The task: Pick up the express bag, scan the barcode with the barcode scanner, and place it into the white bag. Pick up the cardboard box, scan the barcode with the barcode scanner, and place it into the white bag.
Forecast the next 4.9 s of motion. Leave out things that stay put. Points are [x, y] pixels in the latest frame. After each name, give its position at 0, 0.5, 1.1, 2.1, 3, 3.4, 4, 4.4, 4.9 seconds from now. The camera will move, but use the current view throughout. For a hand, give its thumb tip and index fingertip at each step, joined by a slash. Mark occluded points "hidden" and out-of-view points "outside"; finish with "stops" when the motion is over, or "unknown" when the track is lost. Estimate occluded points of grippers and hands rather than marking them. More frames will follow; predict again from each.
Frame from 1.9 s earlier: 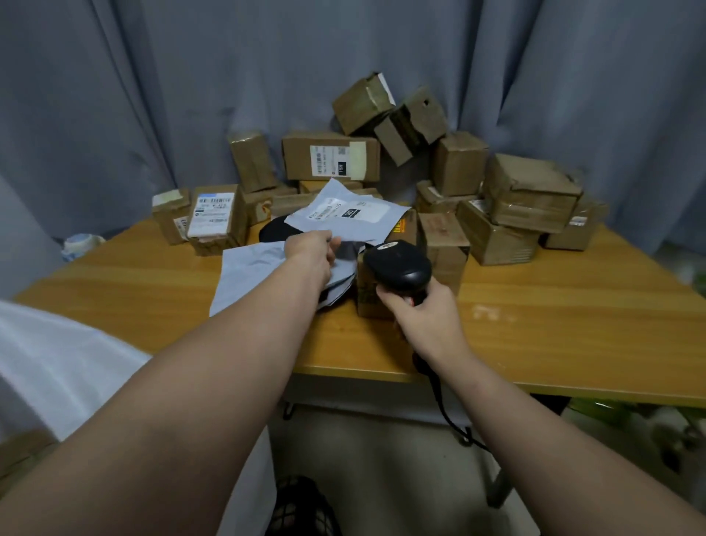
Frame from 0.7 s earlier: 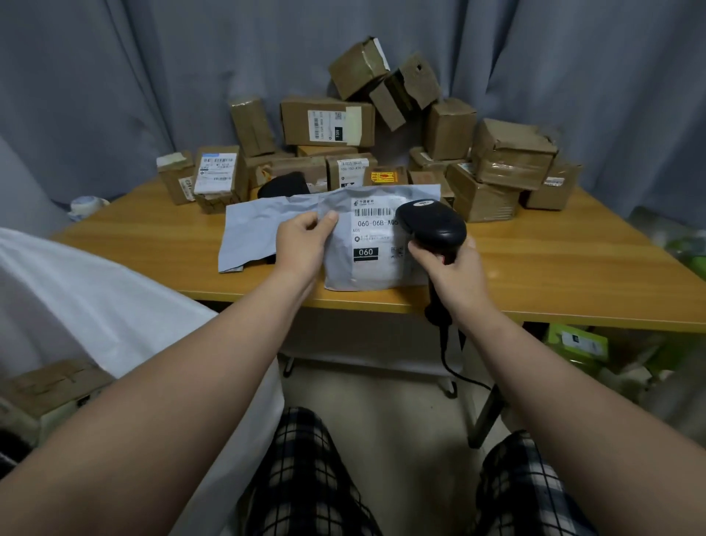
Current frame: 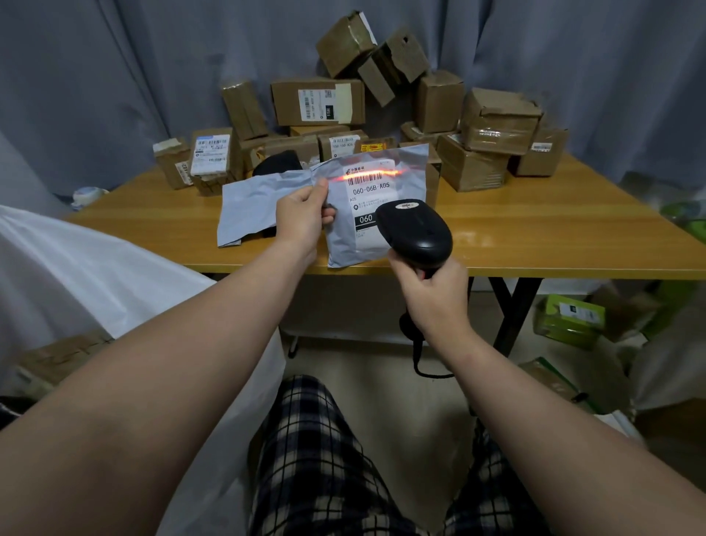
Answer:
black barcode scanner: [416, 238] [413, 240] [399, 230] [125, 355] [372, 215] [443, 196] [446, 221] [464, 216] [455, 206]
gray express bag: [370, 204] [372, 206] [350, 214] [102, 434] hidden hidden hidden hidden hidden
cardboard box with yellow sticker: [376, 146] [376, 146] [376, 146] [376, 146] [376, 146] [376, 146] [389, 185] [399, 209] [391, 215]
left hand: [323, 181]/[338, 192] [322, 180]/[338, 191] [329, 208]/[334, 222] [43, 408]/[30, 413] [320, 227]/[316, 206] [401, 182]/[374, 144] [376, 203]/[350, 170] [369, 254]/[383, 202] [375, 192]/[351, 194]
right hand: [387, 253]/[413, 280] [387, 256]/[417, 280] [371, 247]/[388, 264] [115, 380]/[138, 377] [357, 232]/[379, 245] [422, 206]/[436, 220] [426, 227]/[431, 240] [443, 222]/[448, 241] [432, 210]/[436, 206]

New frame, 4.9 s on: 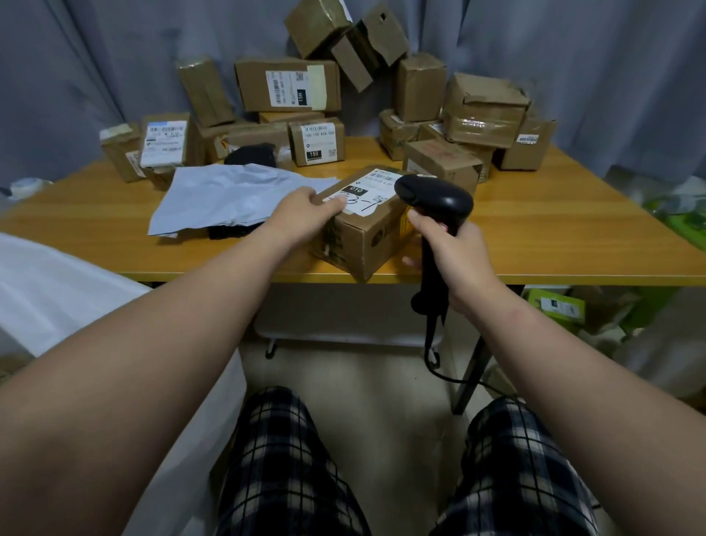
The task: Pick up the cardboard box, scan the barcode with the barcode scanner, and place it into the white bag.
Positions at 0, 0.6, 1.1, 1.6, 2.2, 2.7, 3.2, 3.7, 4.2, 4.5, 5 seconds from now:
black barcode scanner: [435, 208] [423, 224] [425, 208] [426, 244] [422, 251] [401, 239] [193, 329] outside [9, 377] [54, 384] [271, 252]
cardboard box with yellow sticker: [362, 219] [360, 206] [343, 200] [348, 200] [342, 197] [291, 208] outside outside outside [107, 470] [107, 470]
left hand: [346, 191]/[321, 192] [344, 219]/[321, 209] [354, 237]/[287, 167] [348, 237]/[287, 168] [340, 232]/[282, 169] [300, 266]/[220, 196] outside outside outside outside [164, 278]/[147, 253]
right hand: [408, 213]/[413, 207] [394, 263]/[405, 228] [397, 233]/[418, 246] [394, 263]/[406, 281] [393, 270]/[402, 288] [369, 270]/[380, 285] [144, 372]/[184, 336] outside [4, 436]/outside [37, 442]/[31, 432] [253, 287]/[259, 274]

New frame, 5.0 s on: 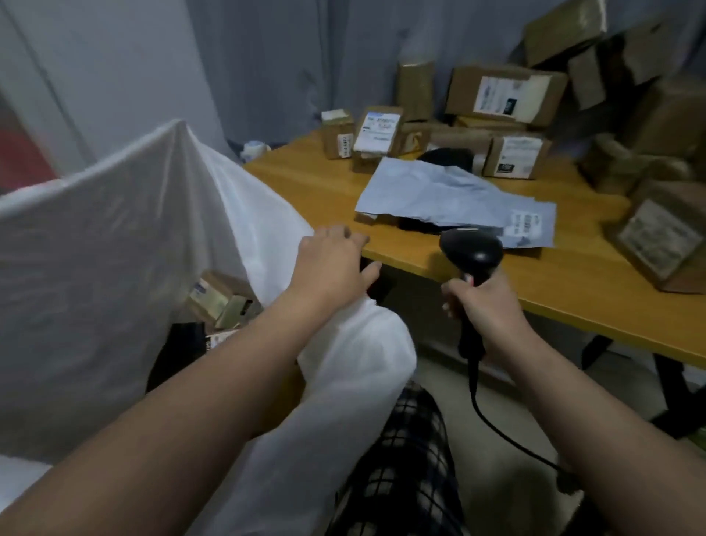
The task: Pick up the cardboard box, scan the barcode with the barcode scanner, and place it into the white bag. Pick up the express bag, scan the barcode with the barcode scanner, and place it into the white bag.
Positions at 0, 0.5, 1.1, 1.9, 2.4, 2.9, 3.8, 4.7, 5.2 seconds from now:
black barcode scanner: [472, 260] [550, 239] [544, 243] [611, 254] [668, 245] [615, 274] [696, 283] [677, 267] [650, 277]
large gray express bag: [436, 195] [430, 189] [439, 198] [497, 178] [543, 282] [523, 295] [567, 260] [581, 168] [545, 188]
left hand: [379, 256]/[365, 230] [464, 235]/[457, 193] [464, 227]/[467, 218] [463, 133]/[469, 143] [573, 227]/[561, 237] [564, 313]/[560, 273] [538, 281]/[500, 278] [548, 213]/[544, 206] [531, 208]/[527, 204]
right hand: [445, 287]/[450, 276] [518, 252]/[519, 255] [515, 261]/[530, 264] [564, 264]/[573, 267] [633, 272]/[644, 258] [602, 295]/[610, 287] [633, 308]/[660, 284] [619, 278]/[653, 294] [613, 288]/[611, 315]

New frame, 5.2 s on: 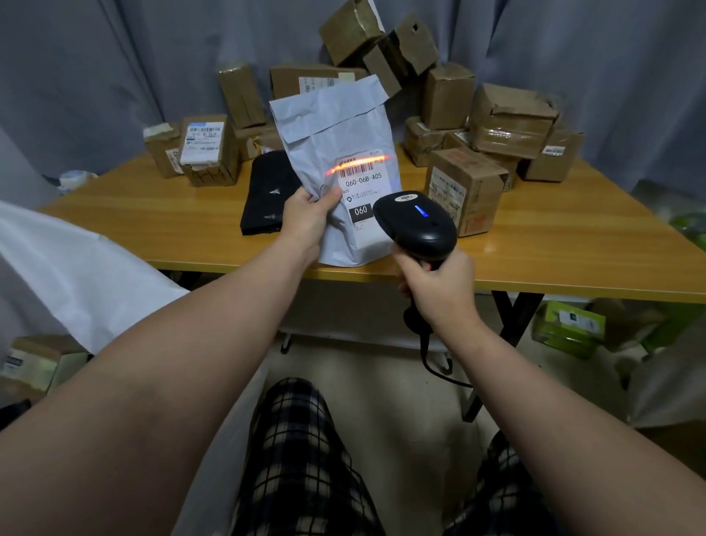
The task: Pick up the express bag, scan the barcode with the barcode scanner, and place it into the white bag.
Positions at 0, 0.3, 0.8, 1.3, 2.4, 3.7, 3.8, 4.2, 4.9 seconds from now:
black barcode scanner: [417, 230] [416, 235] [405, 199] [146, 259] [237, 271] [358, 221] [358, 222] [348, 243] [327, 244]
large gray express bag: [342, 171] [334, 176] [318, 145] outside hidden hidden hidden hidden hidden
black express bag: [268, 192] [268, 192] [268, 192] [268, 192] [268, 192] [268, 192] [256, 206] [252, 210] [219, 201]
left hand: [339, 191]/[337, 188] [337, 194]/[336, 191] [315, 177]/[311, 169] outside [181, 298]/[162, 266] [285, 274]/[263, 233] [275, 271]/[262, 237] [275, 262]/[268, 237] [164, 217]/[174, 220]
right hand: [392, 246]/[405, 268] [390, 250]/[401, 267] [372, 212]/[385, 234] [114, 296]/[143, 304] [220, 289]/[236, 302] [340, 228]/[344, 240] [340, 230]/[344, 242] [333, 260]/[351, 279] [306, 260]/[314, 260]

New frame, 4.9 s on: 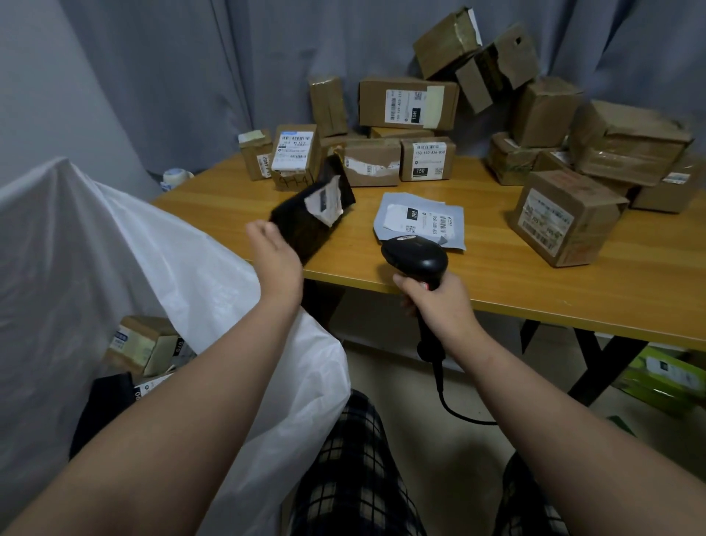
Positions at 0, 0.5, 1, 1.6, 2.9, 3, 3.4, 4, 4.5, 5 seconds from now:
black barcode scanner: [417, 263] [502, 230] [512, 215] [488, 232] [487, 234] [487, 234] [490, 254] [493, 262] [380, 264] [172, 302]
black express bag: [313, 210] [426, 228] [447, 246] [439, 234] [428, 195] [428, 196] [428, 197] [431, 199] [307, 227] [31, 346]
left hand: [268, 223]/[276, 226] [357, 256]/[364, 248] [435, 257]/[423, 242] [443, 255]/[408, 231] [396, 213]/[403, 212] [397, 214]/[404, 211] [397, 216]/[403, 214] [402, 218]/[406, 217] [308, 264]/[314, 270] [19, 338]/[4, 353]
right hand: [395, 277]/[402, 277] [446, 222]/[474, 214] [461, 256]/[483, 235] [442, 265]/[474, 227] [455, 251]/[477, 270] [453, 252]/[467, 265] [457, 272]/[466, 278] [463, 281]/[467, 280] [353, 298]/[366, 286] [167, 334]/[201, 337]

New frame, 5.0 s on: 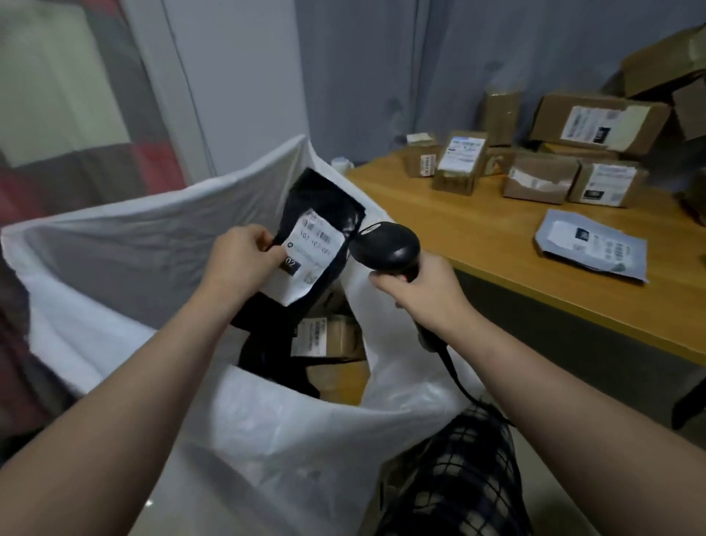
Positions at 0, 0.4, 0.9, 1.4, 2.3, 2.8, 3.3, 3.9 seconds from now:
black barcode scanner: [387, 251] [376, 281] [574, 267] outside [704, 295] outside outside outside
black express bag: [303, 254] [307, 337] hidden hidden hidden hidden hidden hidden
small gray express bag: [591, 244] [591, 244] [591, 244] [624, 240] [624, 269] [667, 254] [677, 241] [683, 242]
left hand: [280, 250]/[274, 257] [297, 305]/[293, 293] [494, 265]/[491, 249] [619, 241]/[619, 222] [608, 267]/[552, 250] [602, 254]/[597, 252] [599, 247]/[606, 252] [605, 247]/[613, 252]
right hand: [374, 275]/[404, 283] [362, 296]/[375, 300] [544, 275]/[558, 286] outside [672, 294]/[677, 316] [675, 307]/[692, 330] [703, 292]/outside outside

